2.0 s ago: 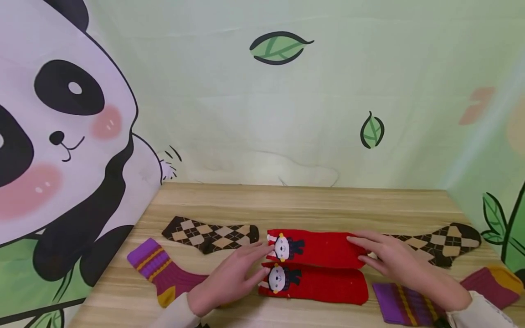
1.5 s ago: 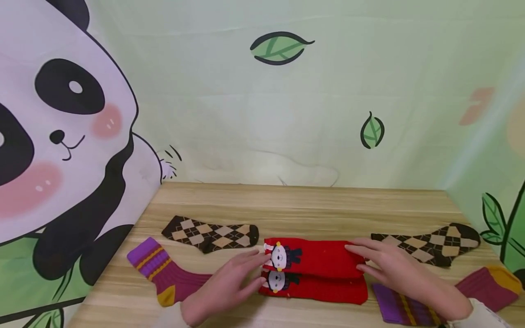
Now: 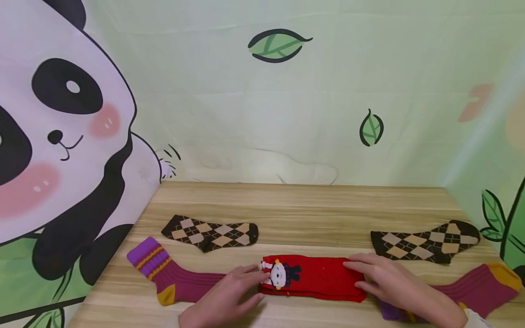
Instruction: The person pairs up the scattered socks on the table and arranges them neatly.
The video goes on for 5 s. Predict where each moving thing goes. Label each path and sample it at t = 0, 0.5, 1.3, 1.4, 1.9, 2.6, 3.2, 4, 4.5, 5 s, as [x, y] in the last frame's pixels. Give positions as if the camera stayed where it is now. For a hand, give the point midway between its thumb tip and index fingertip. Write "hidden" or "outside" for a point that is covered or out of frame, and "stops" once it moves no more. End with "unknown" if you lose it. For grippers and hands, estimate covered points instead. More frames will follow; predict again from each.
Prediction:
red sock with rabbit design: [313, 275] [312, 277] [313, 277] [313, 276] [314, 276] [312, 276] [312, 276] [311, 266] [311, 251] [310, 237]
left hand: [265, 277] [265, 278] [265, 269] [267, 265] [286, 259] [294, 272] [291, 277] [292, 267] [291, 250] [291, 238]
right hand: [340, 266] [341, 269] [342, 263] [341, 261] [325, 262] [318, 273] [318, 277] [318, 266] [317, 251] [317, 239]

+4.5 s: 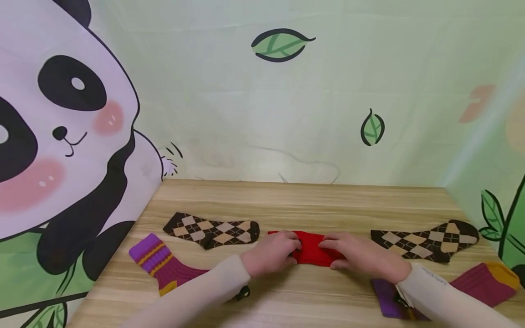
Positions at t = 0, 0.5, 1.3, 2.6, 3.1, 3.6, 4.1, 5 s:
red sock with rabbit design: [312, 249] [311, 236] [311, 216] [309, 196] stops
left hand: [292, 248] [292, 236] [292, 219] [290, 210] [290, 209] [289, 204] [283, 200] [252, 202]
right hand: [317, 249] [317, 237] [319, 219] [320, 204] [319, 203] [317, 202] [312, 199] [288, 201]

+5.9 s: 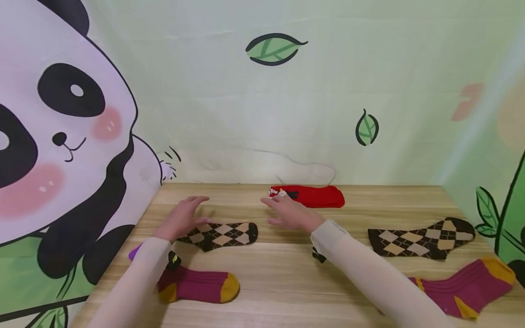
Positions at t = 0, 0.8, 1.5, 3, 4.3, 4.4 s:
left hand: [211, 204] [190, 211] [187, 217] [188, 216] [180, 217] [180, 217]
right hand: [261, 207] [243, 215] [237, 225] stops

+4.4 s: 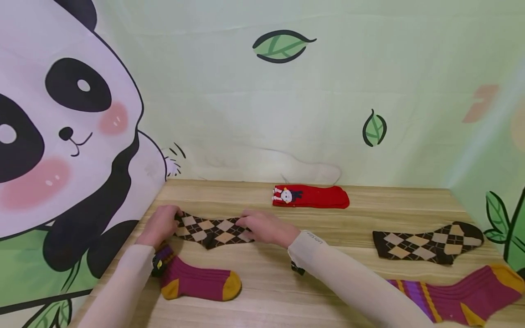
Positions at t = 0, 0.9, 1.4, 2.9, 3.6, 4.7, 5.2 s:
brown argyle sock: [212, 231] [211, 230] [211, 229] [220, 231] [228, 233] [249, 240] [265, 247]
left hand: [184, 214] [180, 213] [180, 209] [190, 207] [194, 209] [210, 215] [222, 221]
right hand: [239, 226] [239, 225] [240, 223] [249, 228] [258, 228] [284, 232] [301, 237]

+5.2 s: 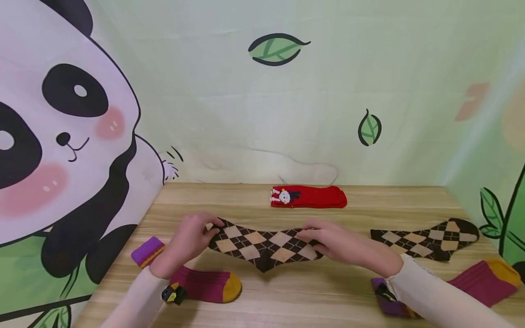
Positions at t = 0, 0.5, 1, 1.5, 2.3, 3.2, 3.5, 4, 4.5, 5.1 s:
brown argyle sock: [264, 248] [283, 256] [296, 268] [305, 279] [309, 284] [310, 283] [310, 283] [309, 283] [310, 283] [314, 284]
left hand: [221, 223] [237, 231] [250, 243] [258, 252] [261, 258] [260, 259] [261, 259] [261, 259] [261, 259] [269, 256]
right hand: [300, 237] [315, 242] [328, 251] [335, 263] [338, 269] [339, 266] [339, 266] [339, 266] [339, 266] [345, 252]

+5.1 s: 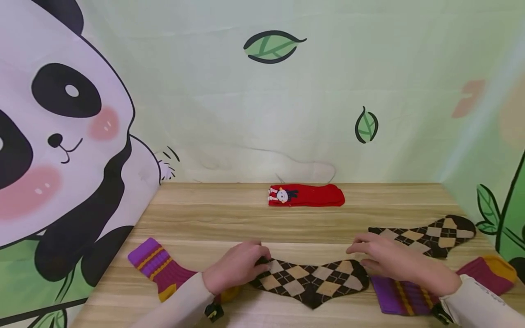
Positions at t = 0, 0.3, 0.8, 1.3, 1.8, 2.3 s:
left hand: [267, 255] [280, 245] [311, 231] [336, 222] [358, 219] [374, 222]
right hand: [343, 251] [348, 237] [363, 209] [378, 194] [395, 187] [407, 193]

